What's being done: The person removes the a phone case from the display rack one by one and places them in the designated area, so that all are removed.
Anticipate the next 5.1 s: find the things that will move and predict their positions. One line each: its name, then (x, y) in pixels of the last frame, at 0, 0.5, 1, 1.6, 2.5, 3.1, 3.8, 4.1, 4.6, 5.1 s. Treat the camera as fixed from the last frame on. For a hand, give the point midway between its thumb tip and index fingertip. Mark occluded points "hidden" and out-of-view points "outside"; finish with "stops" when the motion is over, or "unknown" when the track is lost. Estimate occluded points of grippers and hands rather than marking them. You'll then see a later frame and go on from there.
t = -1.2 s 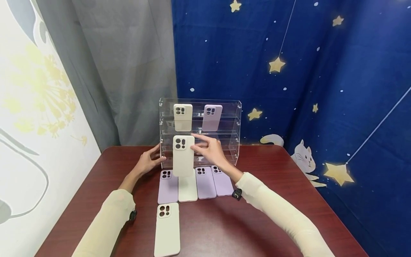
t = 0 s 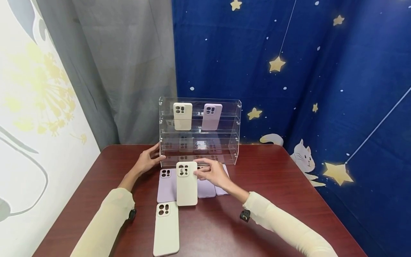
cream white phone case: (187, 183) (188, 192) (189, 203) (190, 216) (190, 225) stops
right hand: (190, 168) (191, 176) (191, 184) (191, 197) (192, 206) (194, 195) (204, 159) (209, 149) (212, 138) (218, 126)

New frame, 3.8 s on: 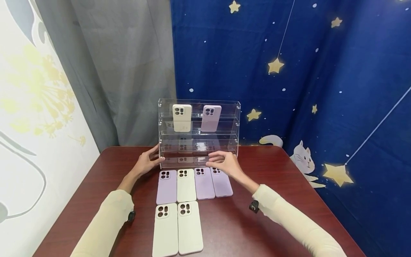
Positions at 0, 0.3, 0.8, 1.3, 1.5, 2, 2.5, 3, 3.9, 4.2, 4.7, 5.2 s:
lavender phone case: (211, 119) (211, 119) (211, 119) (211, 119) (211, 119) (211, 119) (210, 118) (210, 118) (213, 110) (214, 109) (214, 115) (214, 126)
right hand: (204, 161) (209, 150) (211, 139) (217, 127) (218, 122) (216, 116) (215, 113) (215, 111) (219, 104) (220, 103) (221, 109) (221, 118)

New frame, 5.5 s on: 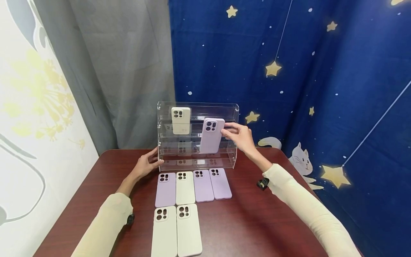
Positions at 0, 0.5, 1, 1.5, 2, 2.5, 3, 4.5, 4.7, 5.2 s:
lavender phone case: (212, 136) (212, 151) (211, 162) (211, 174) (211, 186) (211, 197) (210, 211) (211, 226) stops
right hand: (218, 128) (218, 141) (217, 153) (217, 160) (215, 171) (216, 182) (213, 194) (212, 208) (212, 206) (211, 194)

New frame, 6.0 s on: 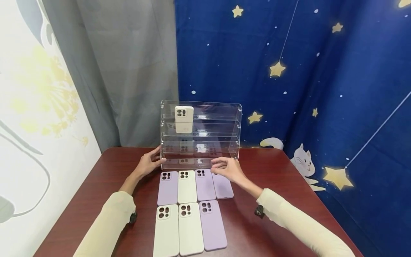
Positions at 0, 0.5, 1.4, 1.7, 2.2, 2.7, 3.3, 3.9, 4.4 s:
cream white phone case: (184, 120) (184, 120) (184, 120) (184, 120) (184, 120) (184, 120) (185, 116) (192, 111) (198, 112)
right hand: (207, 167) (201, 154) (199, 132) (197, 126) (192, 117) (187, 112) (187, 109) (195, 104) (203, 104)

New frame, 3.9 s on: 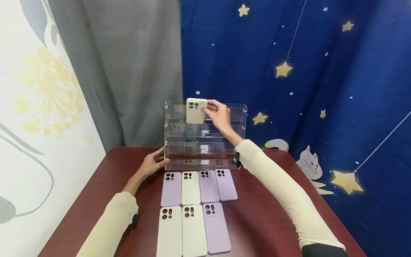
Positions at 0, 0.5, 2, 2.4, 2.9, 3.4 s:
cream white phone case: (196, 111) (203, 113) (227, 159) (229, 173) (232, 189) (235, 202)
right hand: (199, 104) (207, 105) (230, 143) (232, 157) (233, 172) (236, 184)

